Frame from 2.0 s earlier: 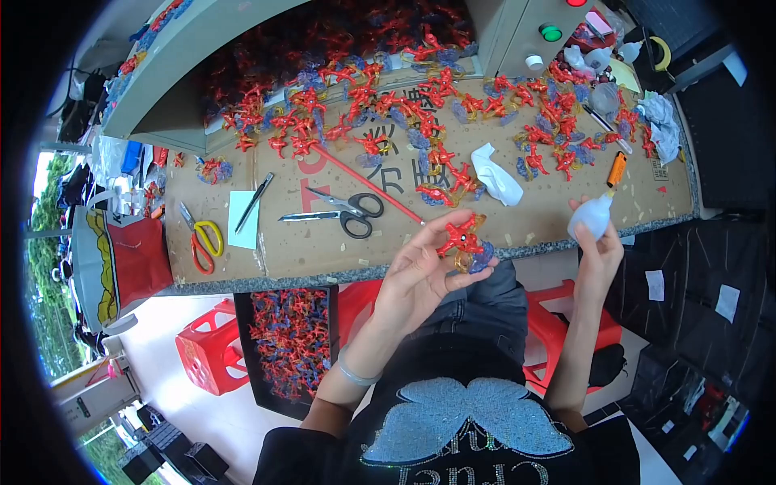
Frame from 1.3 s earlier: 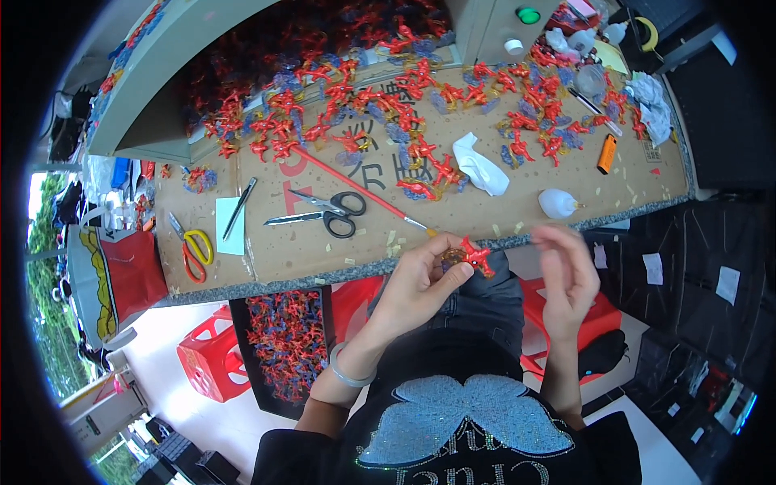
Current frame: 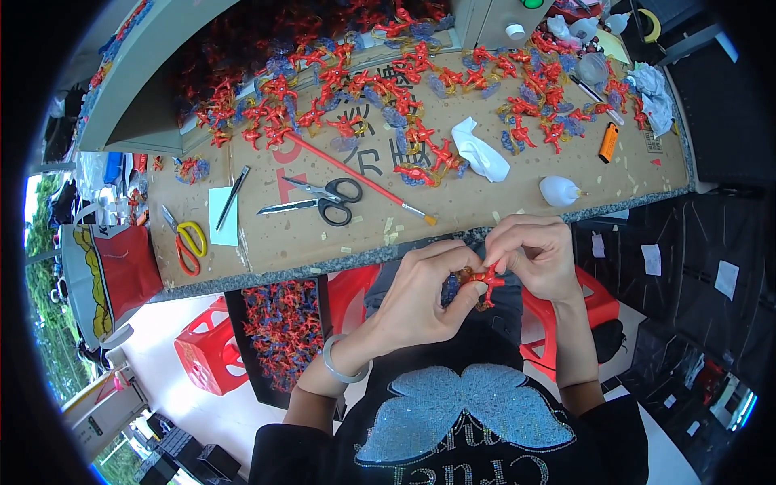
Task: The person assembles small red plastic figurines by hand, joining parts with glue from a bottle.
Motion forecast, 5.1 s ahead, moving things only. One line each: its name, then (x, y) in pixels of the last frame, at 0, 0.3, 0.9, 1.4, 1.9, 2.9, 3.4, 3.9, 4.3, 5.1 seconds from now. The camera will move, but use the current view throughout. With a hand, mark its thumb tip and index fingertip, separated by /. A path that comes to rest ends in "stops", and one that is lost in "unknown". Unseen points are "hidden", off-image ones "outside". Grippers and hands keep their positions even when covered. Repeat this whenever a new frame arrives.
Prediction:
red figurine with blue base: (477, 284) (477, 282) (474, 282) (469, 277) (463, 272) (442, 235) (389, 238) (319, 259) (352, 263) (428, 295)
left hand: (476, 287)/(474, 276) (477, 287)/(473, 274) (475, 288)/(471, 276) (467, 284)/(461, 273) (462, 279)/(456, 265) (443, 248)/(425, 202) (397, 251)/(371, 204) (327, 268)/(297, 234) (357, 273)/(331, 233) (433, 300)/(407, 263)
right hand: (494, 258)/(491, 259) (493, 255)/(489, 257) (487, 260)/(486, 259) (489, 254)/(481, 254) (481, 247)/(473, 244) (535, 222)/(524, 212) unknown

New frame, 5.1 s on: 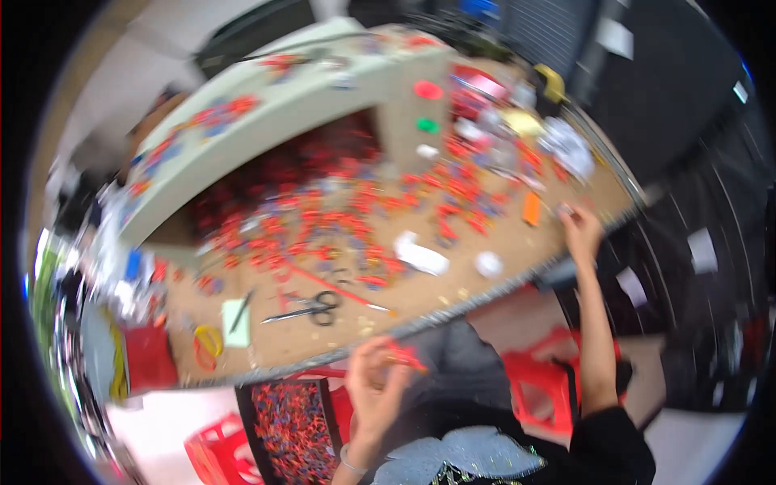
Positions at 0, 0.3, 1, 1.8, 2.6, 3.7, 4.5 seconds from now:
red figurine with blue base: (401, 358) (409, 362) (406, 374) (403, 386) (445, 374) (436, 378) (430, 367)
left hand: (405, 361)/(383, 336) (413, 371)/(392, 341) (352, 402)/(328, 380) (405, 390)/(387, 366) (448, 383)/(437, 366) (441, 378)/(434, 369) (430, 366)/(428, 351)
right hand: (564, 215)/(567, 207) (575, 222)/(582, 209) (353, 390)/(272, 384) (500, 436)/outside (460, 361)/(449, 353) (446, 364)/(447, 363) (445, 367)/(441, 358)

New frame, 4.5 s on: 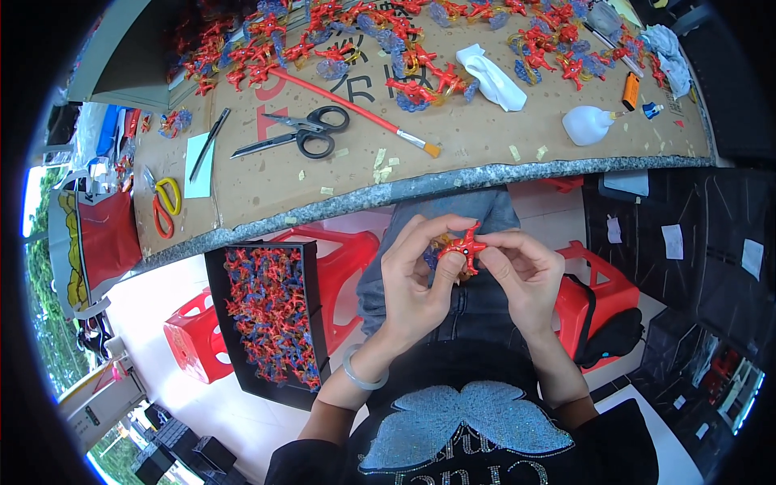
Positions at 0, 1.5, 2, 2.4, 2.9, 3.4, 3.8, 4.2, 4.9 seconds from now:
left hand: (464, 249)/(465, 222) (466, 256)/(476, 229) (468, 254)/(474, 228) (464, 253)/(472, 227) (466, 254)/(474, 228) (462, 258)/(468, 220) (459, 256)/(457, 205) (458, 265)/(447, 205) (462, 261)/(454, 194)

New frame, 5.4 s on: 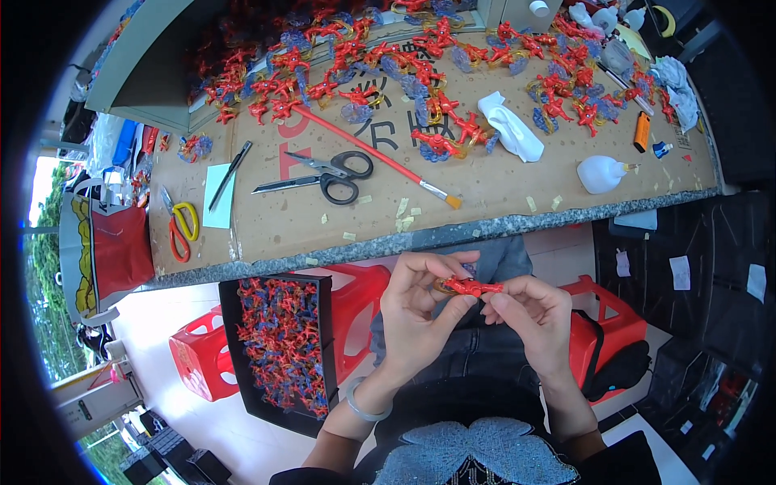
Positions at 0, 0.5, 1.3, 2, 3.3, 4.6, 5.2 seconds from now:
red figurine with blue base: (469, 287) (476, 300) (474, 305) (479, 291) (278, 345) hidden hidden
left hand: (473, 296)/(451, 273) (471, 299)/(463, 291) (465, 304)/(463, 305) (473, 300)/(474, 284) (295, 337)/(274, 322) (238, 9)/(233, 3) (420, 279)/(415, 264)
right hand: (497, 301)/(490, 294) (496, 303)/(496, 303) (494, 310)/(504, 319) (513, 283)/(505, 306) (485, 259)/(488, 285) (487, 294)/(483, 309) (457, 259)/(449, 226)

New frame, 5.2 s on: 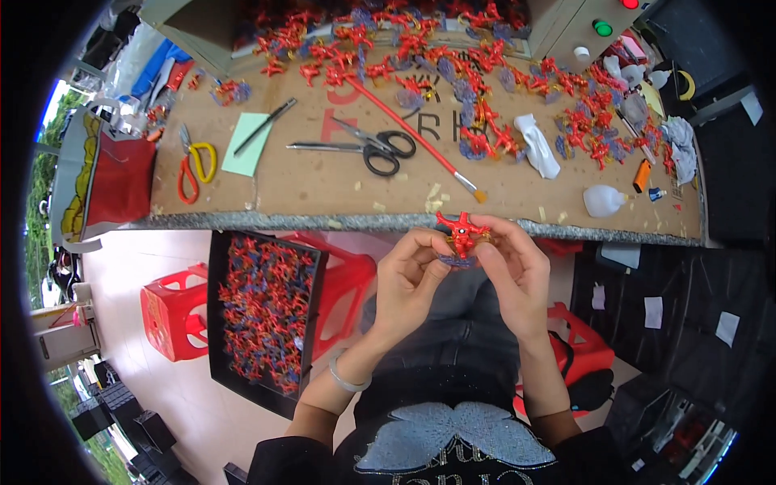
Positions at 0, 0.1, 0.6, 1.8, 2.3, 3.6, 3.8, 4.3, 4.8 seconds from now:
red figurine with blue base: (462, 238) (472, 246) (472, 271) (485, 287) (482, 287) (410, 264) (430, 267) (442, 270) (446, 269)
red-handled paintbrush: (418, 138) (418, 138) (418, 138) (418, 138) (418, 138) (558, 206) (558, 267) (581, 326) (590, 265)
left hand: (450, 259)/(448, 244) (457, 270)/(454, 255) (471, 274)/(474, 258) (485, 298)/(479, 264) (483, 294)/(477, 265) (409, 270)/(409, 246) (430, 275)/(430, 252) (441, 276)/(441, 254) (445, 277)/(445, 255)
right hand: (485, 247)/(483, 218) (488, 258)/(485, 233) (497, 277)/(495, 260) (507, 274)/(498, 270) (505, 271)/(495, 270) (495, 239)/(499, 227) (486, 282)/(495, 266) (495, 291)/(501, 285) (501, 269)/(507, 257)

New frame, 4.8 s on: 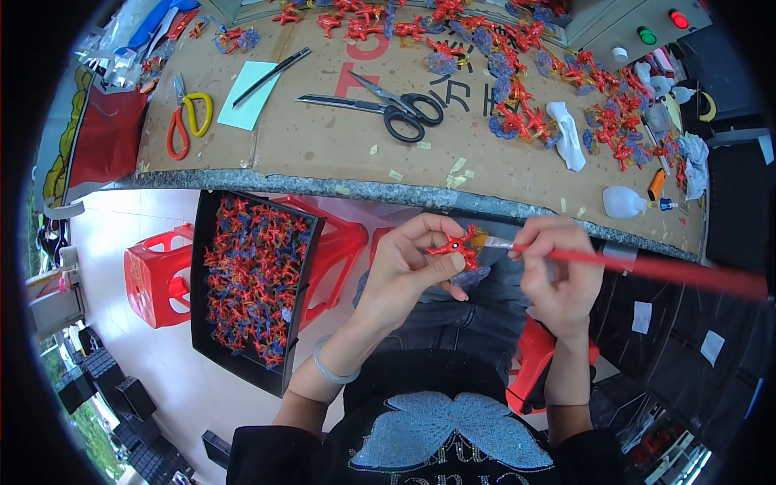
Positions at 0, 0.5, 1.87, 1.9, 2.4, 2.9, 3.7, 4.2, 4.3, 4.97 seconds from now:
red figurine with blue base: (461, 249) (396, 233) (419, 239) (420, 238) (427, 237) (429, 249) (490, 255) (496, 264) stops
red-handled paintbrush: (618, 264) (471, 88) (437, 89) stops
small gray stick: hidden hidden hidden hidden hidden hidden (706, 245) (519, 272) stops
left hand: (460, 258)/(460, 233) (392, 239)/(390, 215) (424, 247)/(420, 222) (425, 247)/(422, 222) (426, 245)/(425, 219) (427, 250)/(423, 227) (491, 263)/(490, 239) (498, 273)/(499, 248) (497, 272)/(498, 247) (493, 276)/(493, 249)
right hand: (524, 256)/(535, 244) (484, 142)/(489, 133) (450, 238)/(447, 234) (451, 238)/(450, 235) (583, 214)/(582, 207) (690, 250)/(688, 250) (702, 254)/(702, 248) (520, 278)/(523, 263) stops

